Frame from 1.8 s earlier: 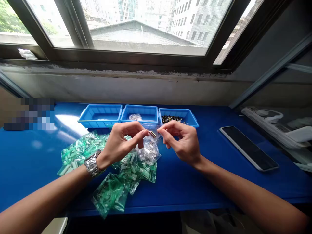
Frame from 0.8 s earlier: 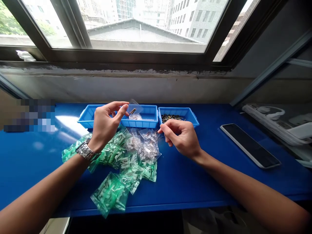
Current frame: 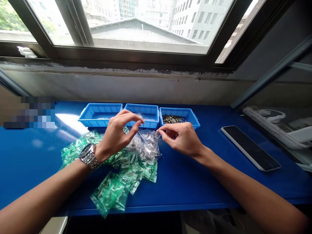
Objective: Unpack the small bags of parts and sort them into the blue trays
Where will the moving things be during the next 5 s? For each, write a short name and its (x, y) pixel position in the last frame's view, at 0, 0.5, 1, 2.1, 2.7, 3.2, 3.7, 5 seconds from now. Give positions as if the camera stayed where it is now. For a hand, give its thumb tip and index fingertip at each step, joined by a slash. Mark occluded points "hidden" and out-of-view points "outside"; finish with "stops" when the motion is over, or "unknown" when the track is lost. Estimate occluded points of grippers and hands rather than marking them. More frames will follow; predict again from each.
small clear bag of metal pins: (154, 137) (153, 136) (150, 134) (149, 123) (150, 129) (149, 123) (150, 129) hidden
left hand: (142, 121)/(145, 123) (153, 131)/(148, 134) (153, 130)/(148, 132) (145, 127)/(147, 120) (150, 128)/(144, 132) (145, 126)/(146, 120) (150, 128)/(145, 132) (137, 111)/(137, 111)
right hand: (160, 132)/(158, 135) (158, 130)/(152, 130) (152, 133)/(156, 134) (158, 130)/(154, 118) (156, 127)/(154, 132) (157, 127)/(153, 117) (156, 127)/(154, 133) (146, 144)/(146, 134)

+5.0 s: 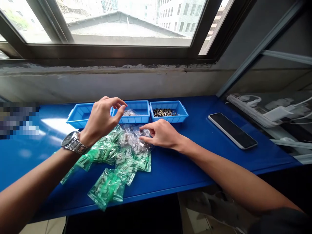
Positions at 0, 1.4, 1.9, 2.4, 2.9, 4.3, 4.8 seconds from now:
small clear bag of metal pins: hidden (139, 130) (140, 126) (139, 125) (139, 117) (138, 116) (140, 124)
left hand: (126, 107)/(127, 107) (132, 120)/(134, 120) (139, 124)/(138, 127) (138, 123)/(137, 126) (132, 121)/(137, 112) (132, 121)/(136, 111) (137, 121)/(134, 128)
right hand: (139, 138)/(138, 129) (141, 122)/(143, 126) (140, 124)/(141, 126) (143, 121)/(140, 120) (145, 120)/(142, 112) (144, 120)/(141, 110) (144, 119)/(144, 128)

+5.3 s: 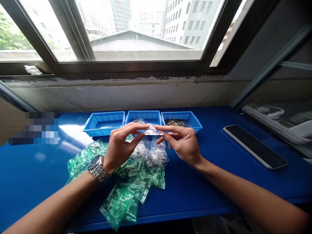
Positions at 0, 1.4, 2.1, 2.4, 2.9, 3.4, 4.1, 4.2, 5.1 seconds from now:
small clear bag of metal pins: hidden (155, 136) (152, 135) (152, 136) (153, 136) (154, 128) (153, 136) (153, 137) (153, 127)
left hand: (146, 132)/(150, 128) (144, 126)/(146, 129) (151, 135)/(149, 137) (151, 134)/(151, 135) (152, 134)/(151, 137) (147, 132)/(152, 126) (151, 134)/(149, 139) (153, 133)/(148, 141) (147, 132)/(151, 124)
right hand: (158, 133)/(155, 129) (159, 132)/(158, 135) (157, 133)/(156, 136) (156, 134)/(156, 138) (157, 135)/(157, 138) (162, 133)/(157, 124) (160, 134)/(159, 137) (160, 133)/(160, 140) (161, 132)/(157, 122)

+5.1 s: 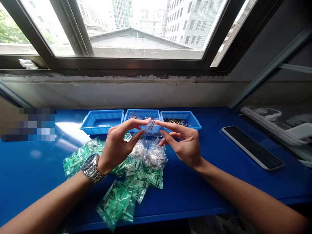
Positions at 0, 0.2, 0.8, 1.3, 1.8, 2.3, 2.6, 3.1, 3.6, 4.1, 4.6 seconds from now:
small clear bag of metal pins: (153, 127) (153, 128) (151, 135) (151, 138) (155, 121) hidden hidden hidden hidden hidden hidden
left hand: (146, 132)/(150, 123) (147, 133)/(150, 124) (151, 133)/(148, 138) (150, 132)/(146, 141) (143, 123)/(146, 127) (144, 126)/(146, 136) (146, 129)/(146, 139) (148, 128)/(147, 126) (151, 135)/(149, 139) (147, 133)/(150, 130) (145, 132)/(149, 128)
right hand: (160, 132)/(156, 121) (160, 132)/(157, 123) (158, 132)/(154, 133) (157, 135)/(157, 144) (161, 123)/(156, 128) (156, 148)/(158, 145) (158, 147)/(158, 148) (162, 126)/(161, 131) (158, 131)/(155, 134) (160, 134)/(155, 128) (162, 135)/(155, 127)

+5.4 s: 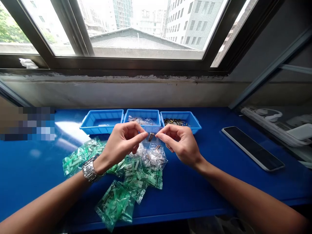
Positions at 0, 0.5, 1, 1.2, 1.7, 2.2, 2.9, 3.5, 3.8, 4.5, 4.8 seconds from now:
small clear bag of metal pins: hidden hidden hidden hidden hidden hidden (153, 135) (154, 137) (152, 136) (151, 128) (151, 130)
left hand: (151, 133)/(146, 140) (149, 131)/(147, 134) (148, 134)/(146, 136) (152, 138)/(146, 145) (146, 128)/(144, 133) (145, 129)/(144, 136) (148, 129)/(149, 133) (154, 139)/(149, 144) (151, 134)/(150, 134) (144, 131)/(149, 122) (144, 131)/(148, 125)
right hand: (156, 134)/(159, 140) (157, 133)/(155, 134) (157, 135)/(156, 135) (155, 140)/(157, 145) (157, 128)/(150, 122) (154, 155)/(156, 150) (160, 131)/(161, 132) (158, 133)/(160, 136) (156, 135)/(158, 137) (160, 134)/(155, 123) (160, 134)/(155, 125)

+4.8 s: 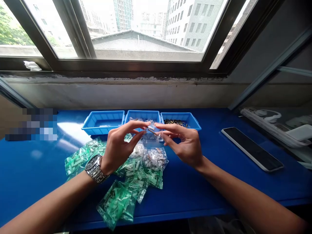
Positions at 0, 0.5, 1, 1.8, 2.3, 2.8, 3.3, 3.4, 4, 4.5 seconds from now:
small clear bag of metal pins: (152, 131) (154, 133) (154, 133) (154, 136) (152, 129) (155, 119) hidden hidden hidden hidden
small clear bag of metal pins: hidden hidden hidden hidden hidden hidden (157, 153) (157, 153) (154, 142) (152, 137)
left hand: (145, 131)/(149, 125) (154, 135)/(149, 140) (148, 133)/(151, 129) (152, 134)/(149, 143) (147, 132)/(151, 127) (143, 125)/(144, 127) (145, 129)/(147, 132) (145, 129)/(147, 132) (148, 132)/(148, 136) (154, 138)/(151, 142)
right hand: (161, 135)/(155, 125) (160, 132)/(161, 137) (160, 133)/(156, 129) (160, 132)/(160, 142) (160, 134)/(155, 125) (161, 124)/(157, 125) (159, 159)/(156, 152) (159, 161)/(156, 153) (163, 141)/(158, 145) (161, 132)/(153, 132)

